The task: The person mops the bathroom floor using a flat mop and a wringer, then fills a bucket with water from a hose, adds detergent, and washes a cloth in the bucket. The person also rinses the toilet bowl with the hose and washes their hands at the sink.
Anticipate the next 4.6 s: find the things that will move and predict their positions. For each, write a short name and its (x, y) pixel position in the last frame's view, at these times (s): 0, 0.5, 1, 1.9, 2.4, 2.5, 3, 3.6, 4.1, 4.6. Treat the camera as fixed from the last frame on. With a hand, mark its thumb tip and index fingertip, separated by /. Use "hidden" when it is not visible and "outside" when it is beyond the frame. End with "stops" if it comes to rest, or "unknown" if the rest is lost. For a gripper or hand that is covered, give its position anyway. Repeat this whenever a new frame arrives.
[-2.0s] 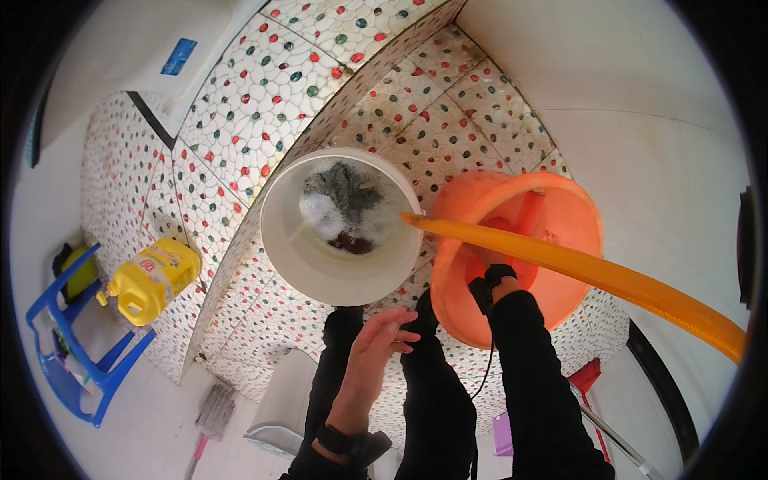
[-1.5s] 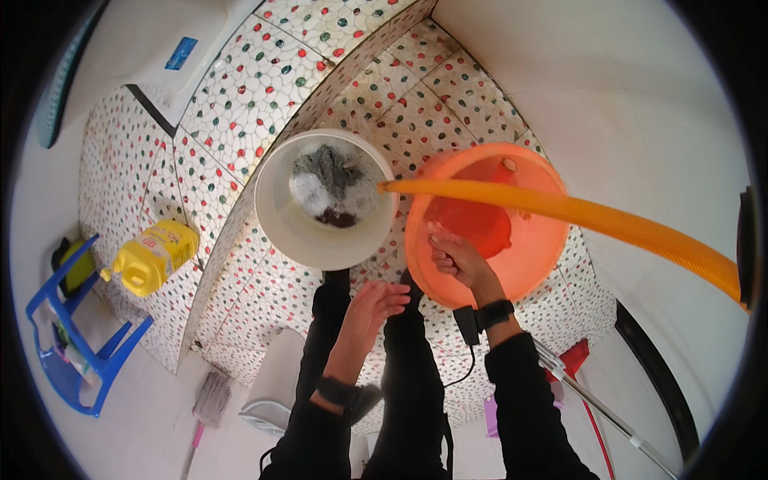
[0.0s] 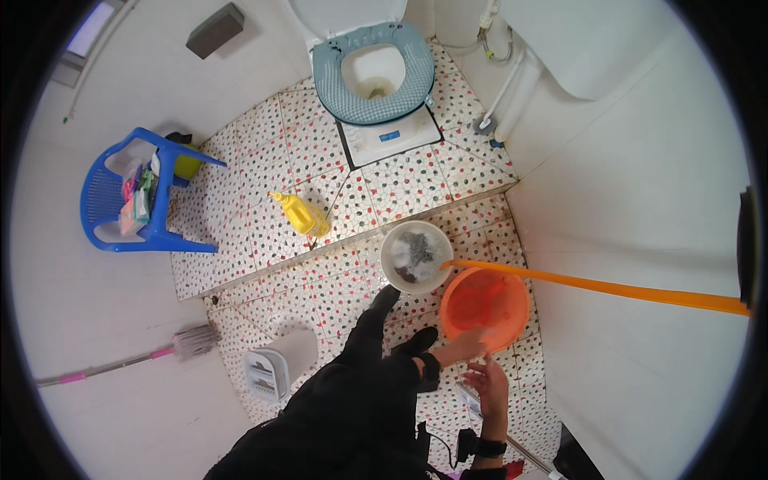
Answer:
left hand: (488, 344)/(488, 338) (333, 308)/(327, 304) (319, 312)/(318, 300) (353, 264)/(357, 257) (423, 310)/(423, 302) (439, 331)/(450, 320) (459, 412)/(468, 403) (475, 450)/(479, 442) (470, 466)/(472, 457) outside
right hand: (493, 360)/(483, 354) (467, 459)/(459, 460) (446, 457)/(446, 453) (316, 439)/(316, 433) (300, 435)/(302, 430) (299, 439)/(301, 434) outside outside (328, 455)/(328, 448) (284, 473)/(288, 473)

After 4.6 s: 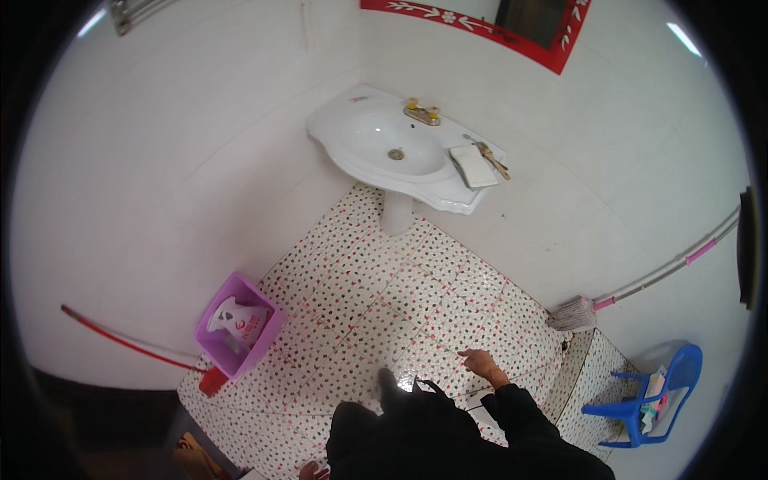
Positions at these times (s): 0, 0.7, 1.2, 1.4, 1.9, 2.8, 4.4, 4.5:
folded white and gray cloth: (473, 167) (473, 167) (473, 167) (473, 167) (394, 156) (420, 147) (439, 160) (439, 160)
left hand: (310, 462)/(311, 458) (283, 388)/(284, 390) (270, 300)/(271, 303) (289, 278)/(289, 280) (362, 152)/(366, 150) (449, 144)/(453, 138) (387, 401)/(387, 402) (383, 410)/(384, 410)
right hand: (466, 362)/(458, 354) (455, 219)/(459, 207) (464, 186)/(473, 170) (465, 188)/(469, 175) (420, 168)/(414, 148) (449, 162)/(433, 164) (383, 231)/(368, 231) (371, 237)/(355, 239)

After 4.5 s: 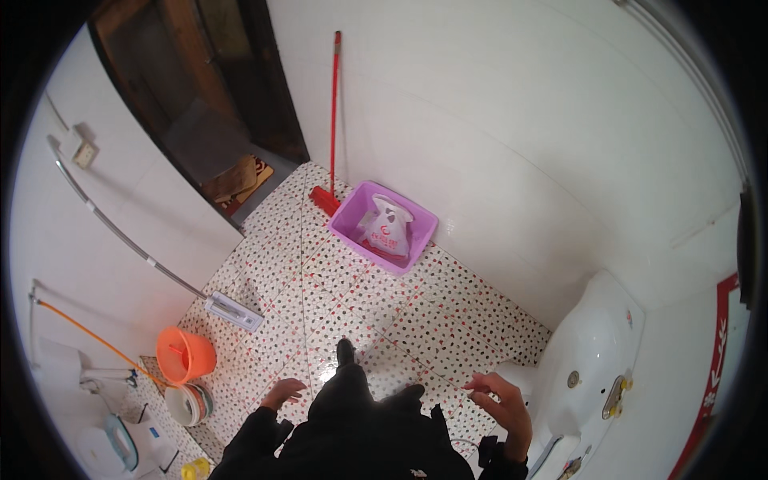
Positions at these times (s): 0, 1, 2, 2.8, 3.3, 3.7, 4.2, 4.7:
flat mop with silver handle: (145, 256) (145, 256) (145, 256) (145, 256) (145, 256) (136, 235) (184, 236) (244, 233)
left hand: (304, 386)/(304, 385) (278, 412)/(283, 413) (324, 403)/(328, 402) (248, 349)/(252, 355) (141, 255)/(135, 269) (126, 221)/(123, 226) (170, 198)/(169, 203) (249, 194)/(245, 192)
right hand: (479, 400)/(478, 382) (410, 308)/(411, 306) (348, 251)/(347, 250) (359, 211)/(364, 213) (321, 222)/(324, 223) (284, 237)/(287, 232) (158, 209)/(151, 207) (246, 155)/(241, 141)

